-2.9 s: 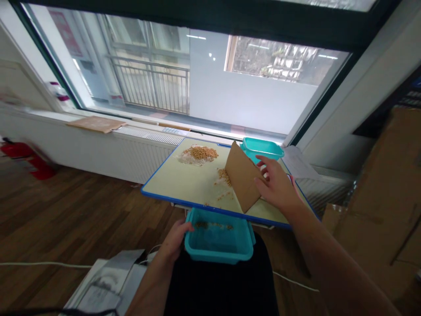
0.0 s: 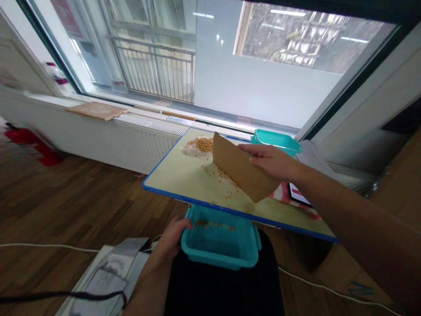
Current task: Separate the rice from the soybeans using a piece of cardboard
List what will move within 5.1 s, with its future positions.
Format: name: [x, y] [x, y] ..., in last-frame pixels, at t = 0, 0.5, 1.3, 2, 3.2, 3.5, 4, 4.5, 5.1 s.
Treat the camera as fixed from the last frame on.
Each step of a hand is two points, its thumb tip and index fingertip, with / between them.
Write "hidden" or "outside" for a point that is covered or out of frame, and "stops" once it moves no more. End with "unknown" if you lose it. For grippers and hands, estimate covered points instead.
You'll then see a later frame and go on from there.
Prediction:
brown cardboard sheet: [242, 168] [236, 175] [232, 177] [229, 180] [233, 169] [229, 153] [251, 169] [238, 176] [240, 157]
teal plastic tub: [220, 237] [232, 239] [233, 239] [227, 237] [214, 231] [215, 230] [231, 239] stops
small pile of rice and soybeans: [225, 178] [223, 184] [219, 187] [216, 188] [212, 187] stops
left hand: [191, 226]/[194, 220] [203, 227]/[205, 225] [204, 227]/[204, 227] [199, 226]/[200, 225] [188, 222]/[191, 217] [189, 221]/[191, 218] [201, 230]/[203, 226] [203, 232]/[203, 229] [198, 231]/[201, 226]
right hand: [250, 161]/[232, 150] [242, 167]/[224, 155] [237, 170]/[216, 159] [234, 170]/[217, 156] [242, 163]/[224, 158] [240, 155]/[221, 144] [258, 163]/[243, 158] [248, 165]/[235, 158] [251, 153]/[239, 142]

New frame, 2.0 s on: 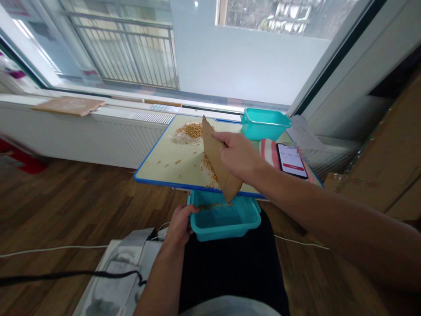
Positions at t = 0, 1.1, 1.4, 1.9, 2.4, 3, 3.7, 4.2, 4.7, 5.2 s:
brown cardboard sheet: [220, 162] [222, 150] [216, 133] [242, 149] [229, 157] [229, 138] [230, 136] [205, 133] [191, 144] [186, 151]
teal plastic tub: [224, 215] [212, 212] [213, 211] [228, 216] [229, 217] [227, 218] [227, 218] [227, 218] [203, 218] [200, 216]
left hand: [197, 209]/[198, 209] [186, 207]/[188, 203] [186, 206]/[189, 203] [199, 212]/[201, 209] [201, 214]/[201, 211] [197, 213]/[199, 209] [199, 213]/[201, 211] [196, 214]/[199, 209] [173, 213]/[176, 207] unknown
right hand: [224, 151]/[205, 138] [231, 142]/[212, 140] [228, 134]/[207, 125] [247, 141]/[233, 138] [237, 144]/[224, 139] [240, 132]/[227, 122] [244, 133]/[239, 133] [230, 135]/[221, 130] [217, 142]/[207, 137] [214, 144]/[205, 143]

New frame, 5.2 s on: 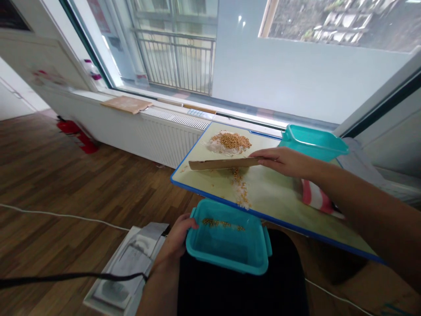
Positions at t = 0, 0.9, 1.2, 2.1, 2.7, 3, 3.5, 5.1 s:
brown cardboard sheet: [225, 163] [237, 180] [241, 185] [249, 187] [255, 190] [260, 194] [254, 181] [267, 172]
teal plastic tub: [228, 235] [224, 230] [228, 237] [242, 239] [246, 240] [250, 241] hidden [248, 239]
small pile of rice and soybeans: [240, 188] [241, 197] hidden hidden hidden hidden [255, 198] [256, 196]
right hand: [258, 163]/[246, 159] [272, 163]/[262, 164] [274, 164]/[265, 167] [277, 158]/[268, 164] [282, 160]/[273, 166] [285, 162]/[277, 167] [293, 152]/[283, 156] [309, 191]/[290, 176]

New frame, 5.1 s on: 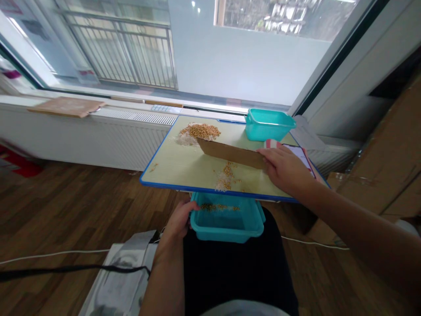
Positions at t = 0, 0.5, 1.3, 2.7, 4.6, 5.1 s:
brown cardboard sheet: [232, 154] [230, 160] [226, 168] [208, 170] [230, 181] [231, 161]
teal plastic tub: [227, 217] [227, 217] [226, 217] [209, 220] hidden [237, 219]
small pile of rice and soybeans: [227, 177] [225, 178] [226, 180] [225, 179] [236, 183] [235, 183]
left hand: [198, 207]/[199, 205] [199, 208]/[202, 205] [198, 208]/[199, 206] [178, 213]/[181, 208] unknown
right hand: [267, 162]/[252, 153] [269, 172]/[252, 162] [269, 172]/[254, 166] [243, 158]/[231, 157] [260, 148]/[251, 156] [274, 142]/[259, 144]

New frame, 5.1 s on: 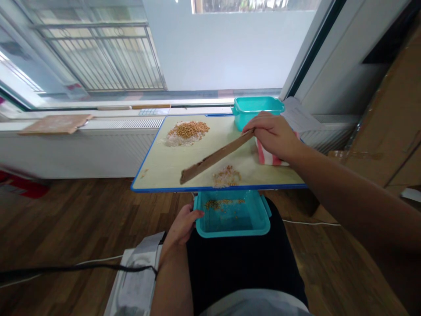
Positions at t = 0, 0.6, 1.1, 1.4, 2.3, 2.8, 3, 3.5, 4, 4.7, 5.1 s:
brown cardboard sheet: [216, 157] [259, 141] [249, 155] [252, 152] [248, 149] [247, 151] [248, 151] [243, 157] [247, 163] [255, 154] [240, 148]
left hand: [204, 213]/[207, 209] [204, 210]/[205, 207] [203, 211]/[204, 206] [201, 212]/[202, 209] [207, 211]/[207, 209] [211, 212]/[209, 207] [210, 210]/[209, 204] [208, 208]/[206, 205] stops
right hand: [256, 131]/[242, 135] [288, 144]/[291, 120] [266, 166]/[281, 144] [260, 171]/[257, 172] [257, 173]/[255, 177] [260, 172]/[254, 170] [259, 173]/[254, 174] [254, 185]/[251, 189] [252, 194]/[251, 199] [264, 185]/[261, 190] [256, 171]/[253, 169]

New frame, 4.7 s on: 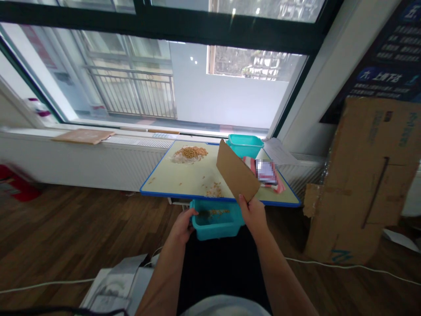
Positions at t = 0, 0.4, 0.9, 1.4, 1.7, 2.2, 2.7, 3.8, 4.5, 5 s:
brown cardboard sheet: [237, 173] [227, 169] [222, 172] [221, 170] [220, 169] [217, 171] [214, 175] [213, 176] [212, 179] [212, 181]
left hand: [197, 213]/[197, 211] [196, 213]/[198, 210] [196, 213]/[197, 209] [196, 213]/[197, 209] [196, 213]/[197, 209] [188, 211]/[186, 214] stops
right hand: [241, 195]/[241, 201] [238, 187]/[237, 186] [235, 191]/[235, 192] [234, 186]/[232, 183] [235, 185]/[232, 182] [234, 186]/[230, 186] [234, 187]/[230, 185] stops

